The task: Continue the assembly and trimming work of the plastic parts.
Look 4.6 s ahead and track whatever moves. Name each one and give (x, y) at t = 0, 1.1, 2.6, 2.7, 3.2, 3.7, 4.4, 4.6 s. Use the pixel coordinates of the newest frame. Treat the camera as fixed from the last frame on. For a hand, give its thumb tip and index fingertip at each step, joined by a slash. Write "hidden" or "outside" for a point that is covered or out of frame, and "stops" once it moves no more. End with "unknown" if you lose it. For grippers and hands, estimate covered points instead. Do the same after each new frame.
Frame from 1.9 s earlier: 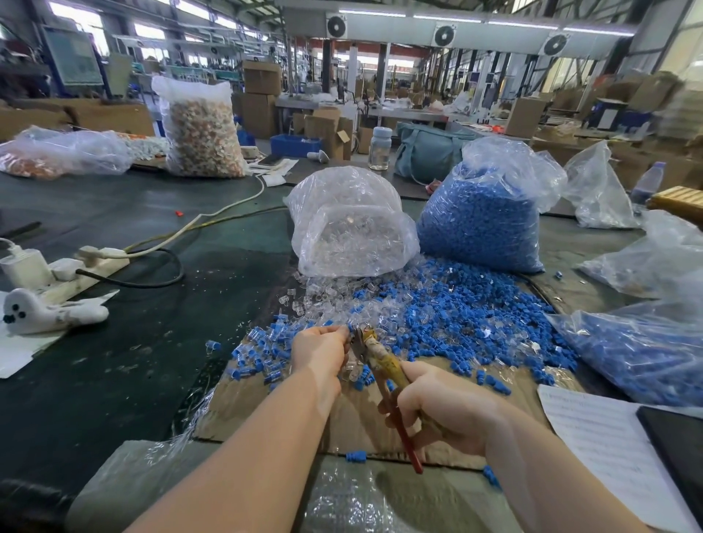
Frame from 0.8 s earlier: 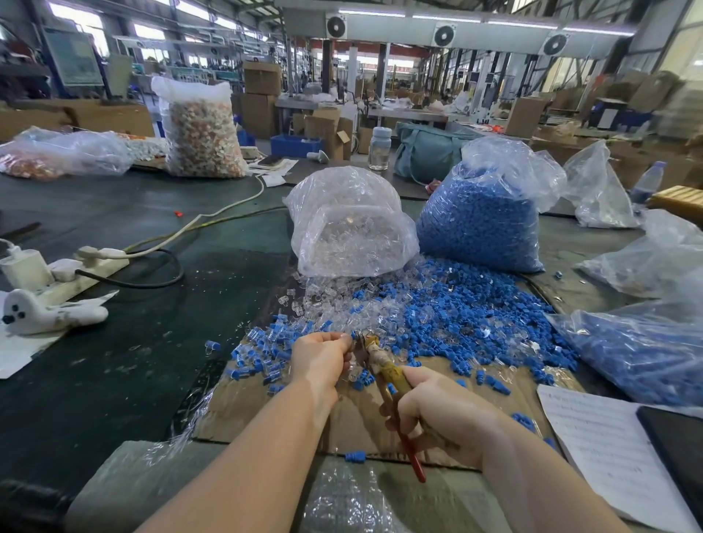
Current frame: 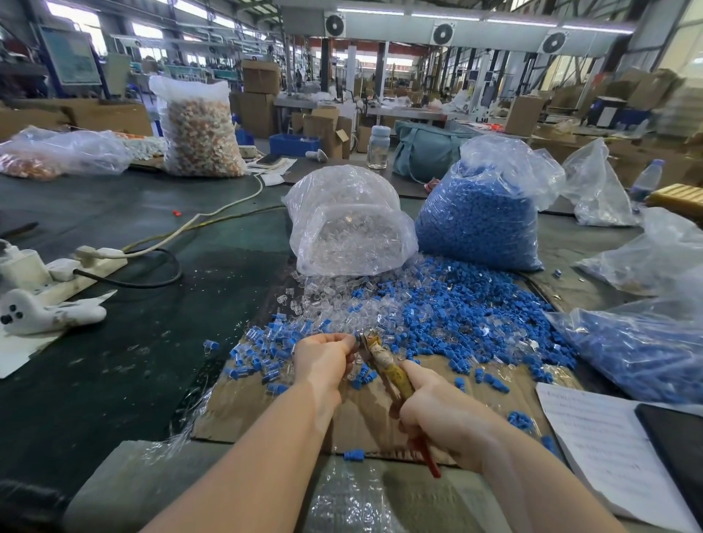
pliers with yellow and red handles: (393, 376) (471, 358) (483, 366) stops
left hand: (351, 340)/(354, 340) (360, 368)/(362, 346) (365, 371)/(370, 357) (368, 371)/(369, 357) (370, 372)/(370, 360) (369, 373)/(375, 355) (366, 378)/(371, 375) (370, 381)/(374, 378)
right hand: (410, 420)/(384, 397) (452, 363)/(480, 343) (370, 384)/(365, 376) (379, 390)/(381, 380) (395, 385)/(390, 380) (394, 387)/(392, 385) (383, 381)/(389, 388) (382, 382)/(389, 390)

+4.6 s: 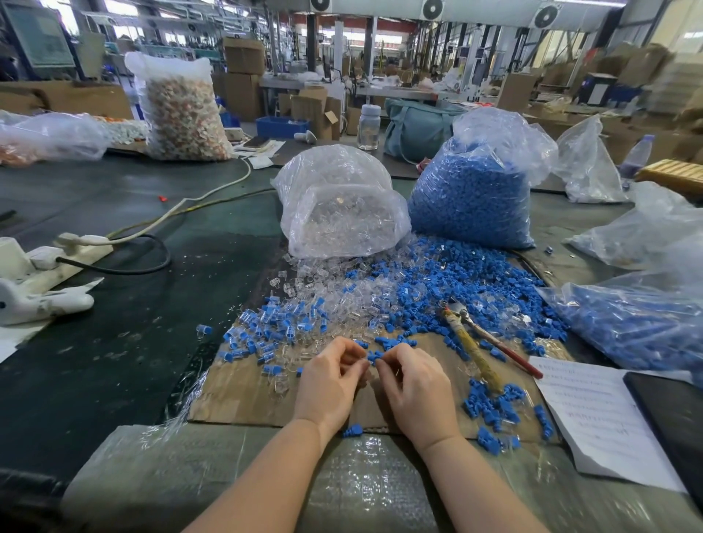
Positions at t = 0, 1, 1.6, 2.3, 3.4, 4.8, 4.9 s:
pliers with yellow and red handles: (478, 342) (478, 342) (478, 342) (468, 331) (386, 333) (391, 343) (391, 344)
small blue plastic part: (373, 358) (369, 361) (370, 362) (364, 350) (345, 304) (353, 313) (355, 313)
left hand: (365, 359)/(369, 356) (364, 359)/(371, 355) (365, 360)/(371, 356) (363, 356)/(365, 350) (337, 305)/(338, 303) (348, 318)/(348, 316) (348, 318)/(350, 315)
right hand: (377, 360)/(384, 368) (364, 371)/(366, 355) (363, 371)/(367, 358) (458, 334)/(492, 331) (395, 361)/(389, 359) (413, 382)/(396, 369) (415, 387)/(395, 370)

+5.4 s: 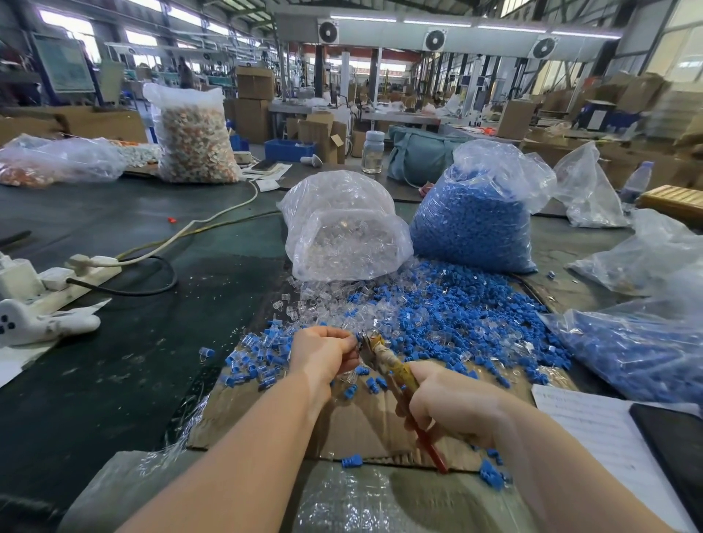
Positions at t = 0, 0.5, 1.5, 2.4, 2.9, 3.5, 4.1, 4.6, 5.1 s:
pliers with yellow and red handles: (394, 374) (401, 364) (462, 354) (484, 371) stops
left hand: (351, 343)/(353, 340) (334, 342)/(335, 338) (351, 359)/(351, 351) (361, 367)/(359, 355) (362, 379)/(367, 364) (360, 385)/(367, 378) (367, 389)/(375, 388) (367, 386)/(375, 381) (364, 384)/(371, 378)
right hand: (420, 418)/(399, 400) (411, 415)/(397, 372) (442, 360)/(459, 341) (377, 370)/(382, 369) (386, 383)/(381, 376) (376, 392)/(382, 398) (374, 393)/(381, 399) (375, 396)/(378, 398) (408, 368)/(417, 352)

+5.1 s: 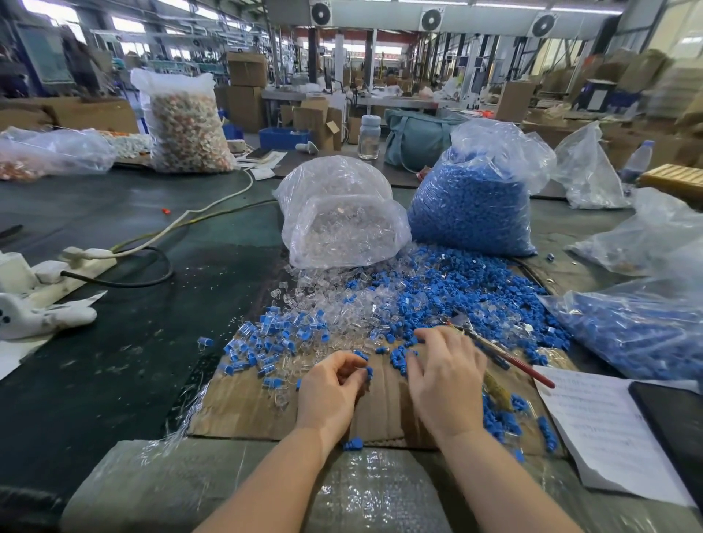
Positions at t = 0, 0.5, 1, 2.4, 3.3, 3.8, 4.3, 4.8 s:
pliers with yellow and red handles: (489, 354) (470, 346) (425, 329) (389, 353) (416, 335) (469, 342) stops
small blue plastic part: (368, 371) (367, 361) (363, 333) (349, 321) hidden hidden hidden hidden
left hand: (363, 369)/(370, 363) (362, 364)/(368, 358) (361, 334)/(363, 330) (341, 323)/(345, 320) (319, 329)/(324, 324) (323, 338)/(320, 320) (338, 350)/(337, 325) (342, 357)/(341, 330)
right hand: (408, 352)/(416, 336) (460, 358)/(498, 342) (420, 341)/(437, 353) (419, 403)/(396, 381) (425, 374)/(417, 342) (453, 353)/(485, 337) (454, 351)/(489, 337) (467, 342)/(490, 329)

